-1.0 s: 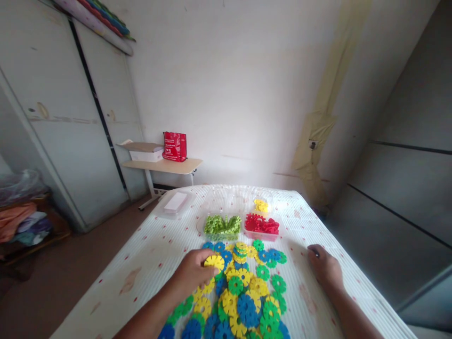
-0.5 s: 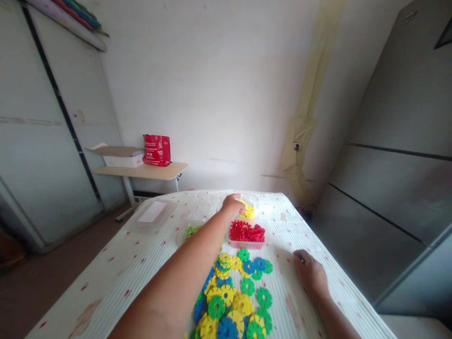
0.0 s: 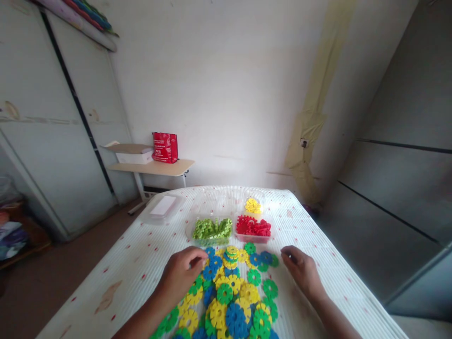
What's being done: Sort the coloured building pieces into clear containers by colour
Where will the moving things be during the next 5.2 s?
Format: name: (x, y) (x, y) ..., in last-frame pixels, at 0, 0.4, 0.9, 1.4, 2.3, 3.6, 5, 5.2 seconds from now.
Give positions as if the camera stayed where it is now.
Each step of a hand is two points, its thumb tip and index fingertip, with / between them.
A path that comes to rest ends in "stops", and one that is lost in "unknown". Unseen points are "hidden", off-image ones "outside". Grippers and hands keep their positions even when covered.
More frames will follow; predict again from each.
yellow snowflake piece: (249, 293) (248, 293) (249, 293) (262, 218) hidden hidden hidden hidden
yellow snowflake piece: hidden hidden hidden hidden (231, 254) (231, 254) (228, 263) (231, 272)
left hand: (204, 259)/(208, 260) (204, 295)/(213, 293) (206, 307)/(218, 294) (208, 309)/(215, 308) (213, 317)/(216, 309) (243, 212)/(241, 210) (187, 271)/(192, 271) (188, 271)/(193, 271)
right hand: (284, 254)/(281, 256) (251, 300)/(246, 287) (250, 298)/(252, 295) (263, 217)/(263, 216) (291, 245)/(288, 243) (292, 245)/(287, 245) (234, 270)/(228, 262) (236, 281)/(229, 267)

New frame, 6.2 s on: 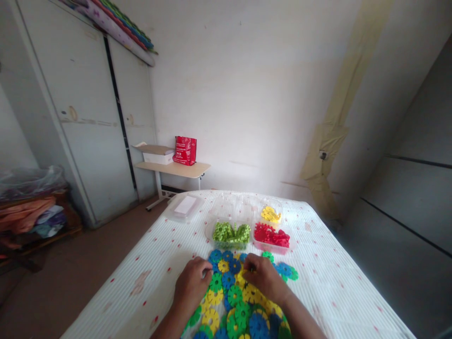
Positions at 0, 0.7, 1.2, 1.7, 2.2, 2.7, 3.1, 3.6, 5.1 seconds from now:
blue snowflake piece: hidden hidden (245, 259) (245, 259) (245, 259) (249, 258) (252, 263) (252, 265) (229, 207)
left hand: (208, 271)/(212, 271) (208, 271)/(212, 271) (207, 270)/(212, 270) (234, 266)/(235, 260) (233, 273)/(235, 267) (244, 254)/(246, 257) (249, 259)/(248, 258) (247, 262)/(249, 260) (211, 251)/(211, 248)
right hand: (249, 273)/(247, 276) (285, 212)/(281, 211) (311, 264)/(308, 264) (311, 267)/(307, 268) stops

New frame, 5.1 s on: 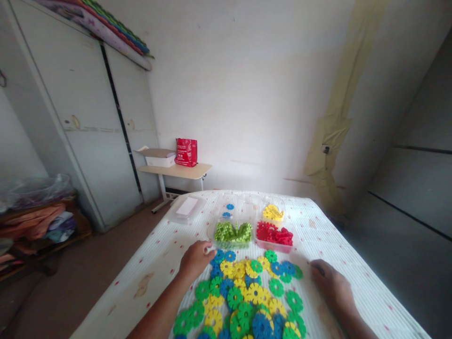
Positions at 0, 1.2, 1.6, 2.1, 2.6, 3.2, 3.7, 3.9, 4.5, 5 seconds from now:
blue snowflake piece: (218, 256) (199, 271) (221, 267) (217, 256) (222, 207) hidden hidden hidden hidden hidden
left hand: (213, 252)/(213, 248) (199, 266)/(196, 267) (217, 268)/(217, 266) (214, 260)/(212, 260) (221, 205)/(219, 202) (191, 260)/(188, 262) stops
right hand: (313, 267)/(310, 268) (313, 268)/(310, 268) (313, 268)/(310, 269) (313, 268)/(310, 268) (313, 268)/(310, 268) (282, 269)/(274, 268) (291, 274)/(286, 278) (278, 273)/(273, 268) (271, 265)/(262, 255) (273, 257)/(270, 257)

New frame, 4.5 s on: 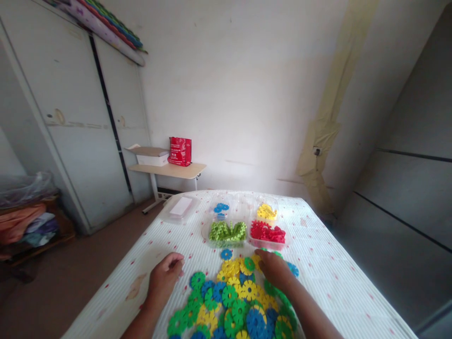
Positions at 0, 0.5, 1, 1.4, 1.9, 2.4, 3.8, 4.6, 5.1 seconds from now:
yellow snowflake piece: (257, 262) (261, 257) (245, 213) stops
yellow snowflake piece: hidden hidden hidden (247, 266) (248, 264) (255, 253) (242, 215) stops
yellow snowflake piece: hidden hidden hidden hidden (237, 266) (237, 266) (246, 246) (238, 213) (238, 213)
left hand: (184, 260)/(182, 260) (183, 260)/(182, 261) (183, 261)/(185, 263) (184, 262)/(185, 263) (184, 261)/(186, 263) (184, 261)/(186, 263) (226, 274)/(231, 270) (219, 288)/(227, 275) (217, 287)/(227, 275)
right hand: (264, 262)/(255, 253) (267, 255)/(264, 254) (250, 226)/(247, 227) (258, 268)/(249, 258) (257, 268)/(245, 254) (254, 252)/(255, 251) (247, 247)/(245, 246) (297, 257)/(296, 261) (257, 209)/(256, 209)

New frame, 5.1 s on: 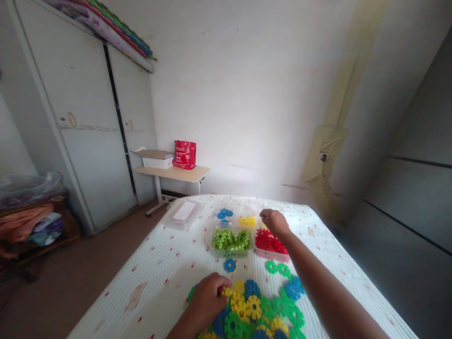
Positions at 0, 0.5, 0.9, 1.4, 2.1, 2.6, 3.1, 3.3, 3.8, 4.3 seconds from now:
yellow snowflake piece: (243, 220) (242, 220) (241, 221) (254, 204) hidden hidden hidden hidden hidden hidden
yellow snowflake piece: (227, 291) (228, 292) (228, 294) (228, 293) (228, 293) (228, 293) (228, 290) (226, 291) (239, 272) (273, 213)
left hand: (221, 300)/(231, 288) (220, 302)/(230, 290) (221, 302)/(231, 291) (221, 303)/(231, 292) (221, 302)/(231, 291) (221, 303)/(231, 291) (221, 295)/(230, 288) (223, 292)/(230, 285) (239, 263)/(243, 261) (275, 212)/(273, 209)
right hand: (263, 217)/(261, 216) (241, 220)/(242, 216) (238, 222)/(238, 219) (251, 205)/(253, 203) (241, 216)/(242, 212) (247, 211)/(249, 207) (291, 222)/(291, 224) (321, 259)/(321, 260) (324, 274)/(322, 278) (325, 274)/(322, 280)

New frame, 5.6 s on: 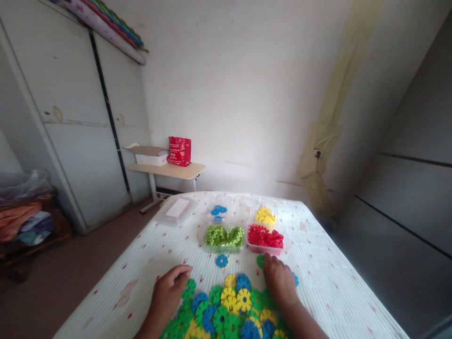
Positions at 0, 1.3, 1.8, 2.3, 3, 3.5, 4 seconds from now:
green snowflake piece: (261, 261) (235, 222) stops
blue snowflake piece: (295, 279) (295, 279) (295, 279) (300, 277) (289, 288) (224, 207) hidden
left hand: (191, 271)/(193, 271) (188, 273)/(193, 271) (189, 272)/(192, 271) (190, 272)/(192, 271) (190, 272)/(193, 270) (188, 271)/(192, 269) (205, 277)/(213, 270)
right hand: (271, 263)/(267, 260) (281, 243)/(282, 247) (296, 266)/(296, 267) (299, 282)/(297, 282) (291, 297)/(287, 291) (229, 215)/(232, 208) (289, 271)/(288, 269)

